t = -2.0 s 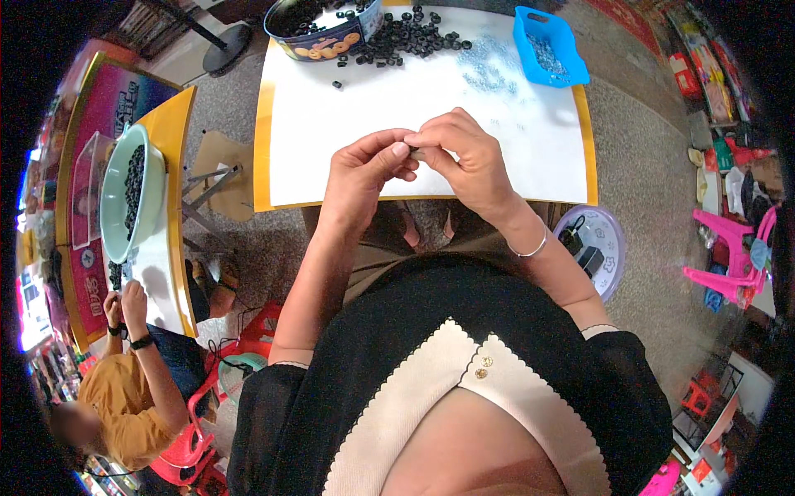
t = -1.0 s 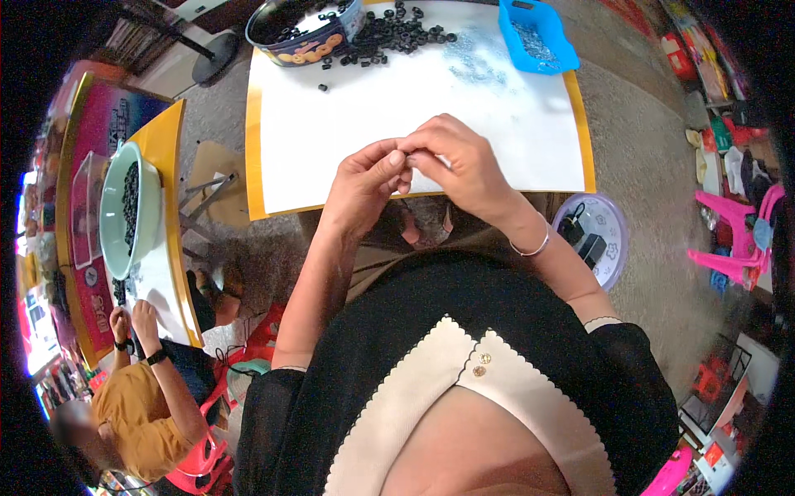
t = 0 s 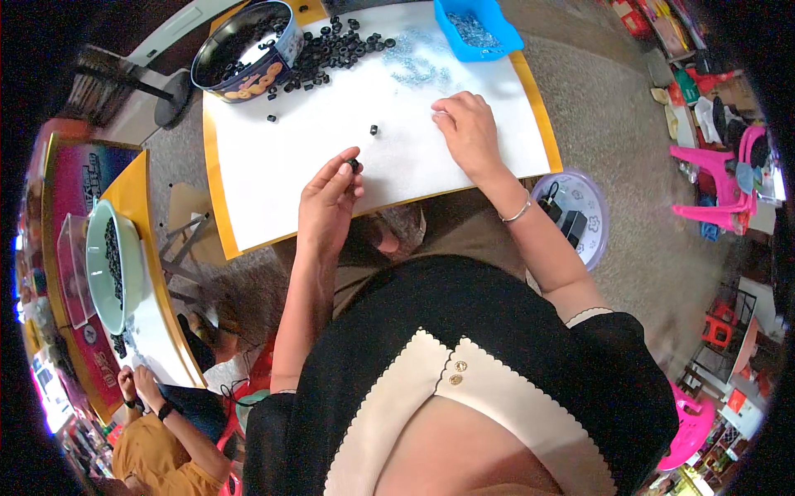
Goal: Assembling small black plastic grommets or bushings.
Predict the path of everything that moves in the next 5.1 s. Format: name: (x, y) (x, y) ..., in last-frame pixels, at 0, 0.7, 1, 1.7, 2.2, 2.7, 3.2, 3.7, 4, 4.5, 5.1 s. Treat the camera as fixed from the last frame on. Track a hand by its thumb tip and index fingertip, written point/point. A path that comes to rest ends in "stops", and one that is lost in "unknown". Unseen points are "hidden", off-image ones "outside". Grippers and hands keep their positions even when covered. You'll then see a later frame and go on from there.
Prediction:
black plastic bushing: (354, 165) (377, 169) (368, 168) (349, 166) (352, 161) (348, 166) (349, 167) (351, 168) (360, 170) (355, 161) hidden
small black plastic insert: (374, 129) (374, 129) (374, 129) (366, 141) (359, 152) (353, 167) hidden hidden hidden (356, 161) hidden
left hand: (346, 163)/(353, 150) (368, 167)/(375, 157) (374, 192)/(385, 184) (337, 166)/(351, 156) (339, 164)/(349, 150) (342, 171)/(347, 154) (350, 172)/(363, 160) (340, 161)/(363, 155) (350, 166)/(367, 161) (349, 162)/(369, 149) (359, 168)/(383, 161)
right hand: (439, 115)/(439, 108) (387, 164)/(386, 160) (386, 194)/(387, 183) (378, 128)/(382, 126) (369, 153)/(360, 146) (368, 169)/(362, 158) (364, 184)/(355, 165) (358, 183)/(350, 159) (363, 183)/(350, 162) (374, 157)/(359, 141) (370, 161)/(349, 162)

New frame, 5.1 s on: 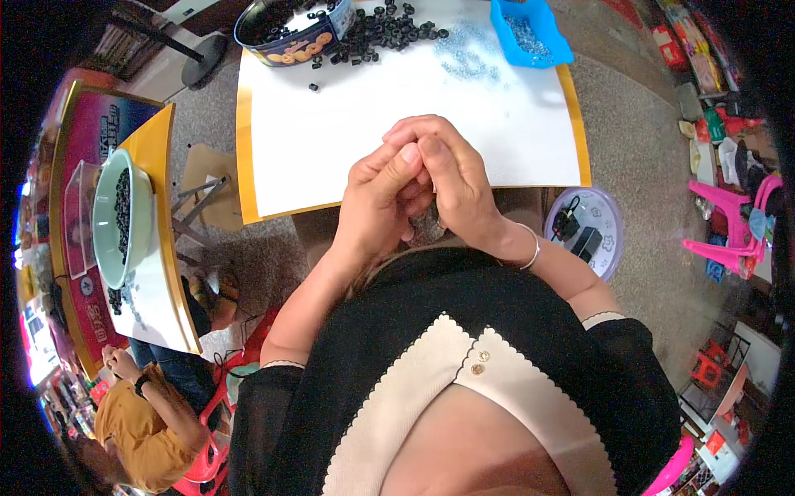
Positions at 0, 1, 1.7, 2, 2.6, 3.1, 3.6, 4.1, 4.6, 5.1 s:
black plastic bushing: hidden (412, 147) (417, 152) (414, 148) (410, 141) (424, 50) hidden hidden hidden hidden
small black plastic insert: hidden (418, 149) (419, 152) (416, 148) (411, 141) (425, 50) hidden hidden hidden hidden
black plastic bushing: hidden hidden hidden hidden hidden hidden hidden (341, 60) (379, 104) (409, 124)
left hand: (412, 149)/(434, 147) (412, 152)/(418, 141) (399, 143)/(426, 149) (413, 146)/(435, 147) (391, 127)/(426, 133) (381, 118)/(395, 111) (362, 122)/(375, 118) (367, 127)/(381, 120) (360, 105)/(380, 100) (398, 127)/(410, 120)
right hand: (427, 144)/(401, 141) (435, 154)/(432, 140) (435, 132)/(396, 131) (420, 143)/(400, 139) (432, 121)/(411, 117) (438, 49)/(428, 43) outside (342, 62)/(341, 58) (386, 115)/(379, 100) (424, 131)/(421, 117)

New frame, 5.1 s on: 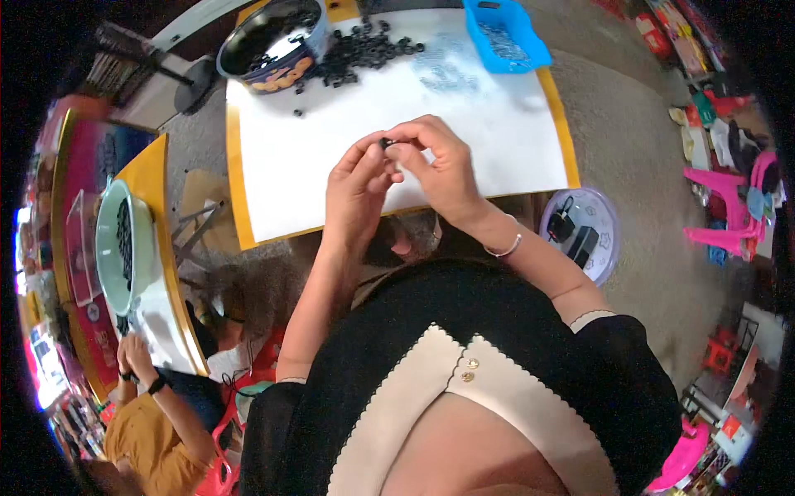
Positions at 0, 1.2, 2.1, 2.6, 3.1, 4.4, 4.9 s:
black plastic bushing: (385, 144) (392, 165) (362, 191) (320, 172) (350, 161) (369, 182) hidden
small black plastic insert: (298, 113) (298, 113) (298, 113) (309, 129) (353, 158) hidden hidden
left hand: (374, 148)/(386, 140) (383, 167)/(394, 153) (350, 191)/(368, 179) (307, 174)/(321, 162) (342, 163)/(350, 152) (364, 182)/(381, 177) (357, 171)/(376, 169)
right hand: (399, 150)/(395, 136) (408, 163)/(404, 158) (317, 114)/(323, 118) (318, 131)/(315, 126) (362, 158)/(356, 154) (375, 187)/(373, 170) (368, 192)/(357, 172)

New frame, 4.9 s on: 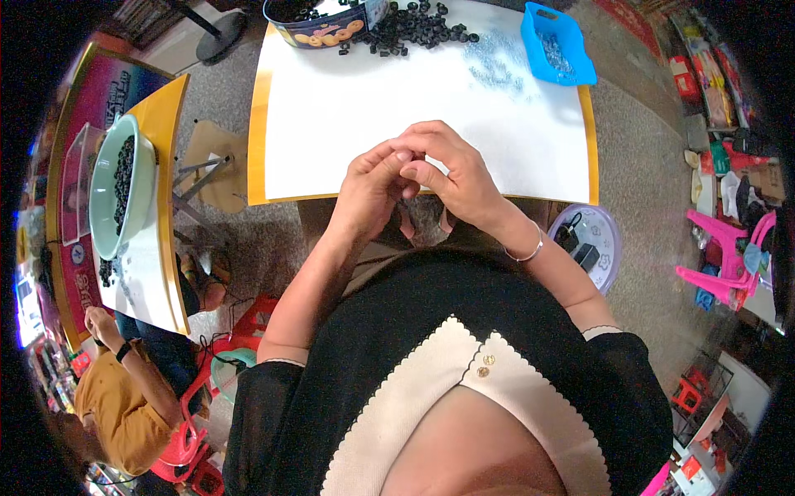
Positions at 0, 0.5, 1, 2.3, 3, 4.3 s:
black plastic bushing: hidden hidden hidden (430, 113) (407, 129) (425, 151)
left hand: (400, 144)/(417, 147) (401, 120)/(423, 118) (386, 111)/(406, 109) (420, 114)/(427, 105) (398, 128)/(409, 120) (420, 148)/(433, 142)
right hand: (409, 168)/(400, 145) (457, 69)/(453, 55) outside (437, 123)/(436, 111) (520, 106)/(522, 101) (432, 149)/(429, 139)

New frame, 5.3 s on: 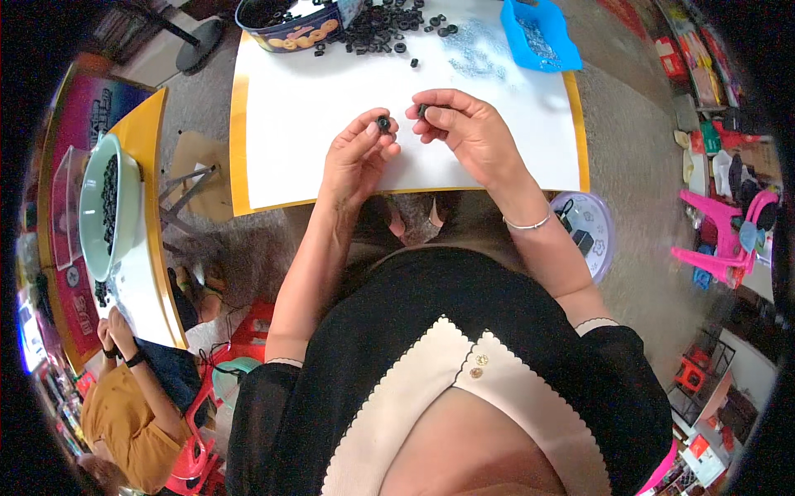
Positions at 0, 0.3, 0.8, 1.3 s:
black plastic bushing: (384, 123) (403, 134) (415, 136) (414, 136)
small black plastic insert: (422, 112) (432, 124) (429, 135) (424, 137)
left hand: (372, 124)/(384, 112) (389, 134)/(404, 123) (406, 139)/(416, 126) (410, 140)/(416, 126)
right hand: (432, 111)/(417, 102) (444, 128)/(433, 116) (435, 144)/(432, 133) (435, 144)/(435, 133)

